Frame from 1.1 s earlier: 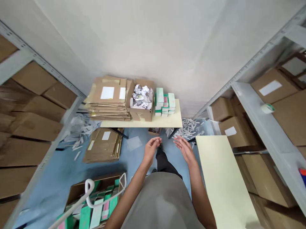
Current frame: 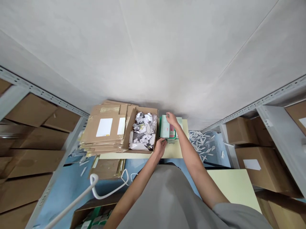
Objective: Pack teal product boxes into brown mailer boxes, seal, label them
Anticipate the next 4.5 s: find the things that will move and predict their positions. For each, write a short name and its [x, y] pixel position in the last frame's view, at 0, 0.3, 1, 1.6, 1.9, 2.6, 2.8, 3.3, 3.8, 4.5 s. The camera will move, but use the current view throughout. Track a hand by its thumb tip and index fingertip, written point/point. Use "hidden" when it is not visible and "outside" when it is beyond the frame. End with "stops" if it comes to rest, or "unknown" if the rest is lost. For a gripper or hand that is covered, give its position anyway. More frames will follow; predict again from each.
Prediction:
teal product box: [165, 127] [168, 139] [216, 205] outside outside outside outside outside outside outside
left hand: [164, 139]/[161, 139] [163, 148]/[161, 149] [195, 184]/[196, 183] [278, 225]/[279, 218] outside/[294, 216] outside outside outside outside/[268, 218] outside/[263, 217]
right hand: [166, 116]/[164, 114] [175, 127]/[173, 124] [228, 213]/[230, 211] outside outside outside outside outside outside outside

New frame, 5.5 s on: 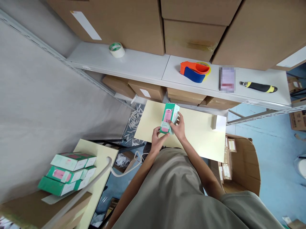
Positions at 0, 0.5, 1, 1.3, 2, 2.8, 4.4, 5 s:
teal product box: [169, 118] [168, 119] [169, 120] [168, 119] [175, 117] [191, 114] [167, 117] [170, 121]
left hand: [168, 133]/[161, 128] [168, 133]/[161, 126] [165, 134]/[161, 129] [168, 134]/[158, 126] [172, 130]/[165, 122] [191, 124]/[184, 112] [173, 120]/[169, 118] [169, 116]/[163, 114]
right hand: [169, 121]/[176, 111] [171, 120]/[177, 112] [173, 121]/[175, 114] [170, 120]/[179, 111] [177, 115]/[186, 105] [207, 107]/[210, 102] [179, 115]/[181, 107] [185, 111]/[181, 117]

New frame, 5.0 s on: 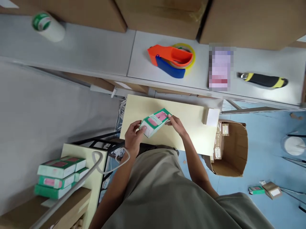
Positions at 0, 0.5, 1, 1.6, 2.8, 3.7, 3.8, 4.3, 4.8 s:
teal product box: [155, 122] [143, 125] [129, 108] stops
brown mailer box: hidden outside outside outside hidden [70, 180] [93, 175] [155, 133] [160, 133]
left hand: [146, 126]/[141, 121] [125, 126]/[126, 125] [126, 121]/[126, 120] [60, 205]/[73, 193] unknown
right hand: [168, 114]/[165, 119] [149, 121]/[151, 125] [124, 106]/[128, 102] [67, 198]/[77, 184] outside [89, 195]/[101, 174] [118, 175]/[128, 158] [174, 138]/[175, 132] [175, 136]/[175, 127]

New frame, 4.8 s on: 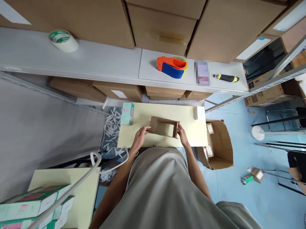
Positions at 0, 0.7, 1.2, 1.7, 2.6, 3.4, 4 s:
brown mailer box: [164, 127] [164, 132] [166, 132] [165, 128] [165, 131] [158, 131] [158, 131]
orange and blue tape dispenser: [172, 67] [172, 67] [172, 67] [172, 67] [172, 67] [169, 71] [171, 125]
left hand: [146, 127]/[150, 127] [153, 132]/[153, 127] [154, 128]/[156, 127] [153, 127]/[151, 125] [154, 124]/[154, 118] [164, 109]/[166, 103] [167, 136]/[167, 134]
right hand: [177, 128]/[175, 122] [175, 129]/[174, 127] [177, 127]/[171, 126] [174, 126]/[172, 122] [171, 124]/[171, 118] [172, 82]/[174, 73] [169, 132]/[167, 128]

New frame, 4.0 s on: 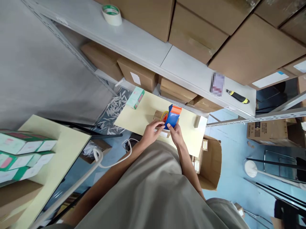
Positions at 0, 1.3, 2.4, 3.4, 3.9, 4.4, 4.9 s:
brown mailer box: [159, 120] [159, 120] [159, 120] [159, 120] [159, 120] [159, 120] [164, 126]
orange and blue tape dispenser: [172, 118] [165, 129] [166, 120] [196, 133] [190, 134] [182, 126] [183, 130]
left hand: [164, 126]/[165, 126] [160, 120]/[158, 121] [153, 117]/[152, 118] [160, 121]/[160, 119] [160, 121]/[160, 119] [147, 114]/[148, 113] [148, 117]/[149, 117]
right hand: [168, 123]/[167, 120] [165, 132]/[170, 134] [163, 120]/[171, 124] [192, 134]/[198, 137] [186, 135]/[193, 135] [178, 128]/[182, 128] [180, 131]/[181, 131]

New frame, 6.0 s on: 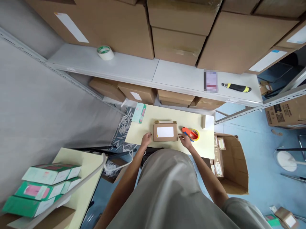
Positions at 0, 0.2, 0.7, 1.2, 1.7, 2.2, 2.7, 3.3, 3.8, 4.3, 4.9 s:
brown mailer box: [165, 131] [165, 131] [166, 129] [167, 132] [167, 132] [166, 129] [166, 130] [166, 130] [154, 137] [77, 196] [72, 198]
orange and blue tape dispenser: [190, 134] [190, 134] [190, 134] [190, 134] [189, 133] [190, 129] [182, 71] [184, 73] [184, 73] [184, 73] hidden
left hand: [153, 135]/[154, 133] [153, 126]/[154, 125] [153, 132]/[155, 136] [159, 142]/[156, 130] [159, 137]/[155, 128] [173, 133]/[175, 130] [177, 84]/[180, 78] [155, 121]/[154, 118] [149, 140]/[140, 132] [66, 214]/[68, 208] outside
right hand: [180, 137]/[177, 134] [179, 129]/[176, 127] [180, 131]/[177, 131] [173, 137]/[176, 132] [181, 134]/[182, 133] [189, 135]/[191, 133] [180, 81]/[183, 77] [183, 95]/[187, 85] [162, 137]/[164, 132] unknown

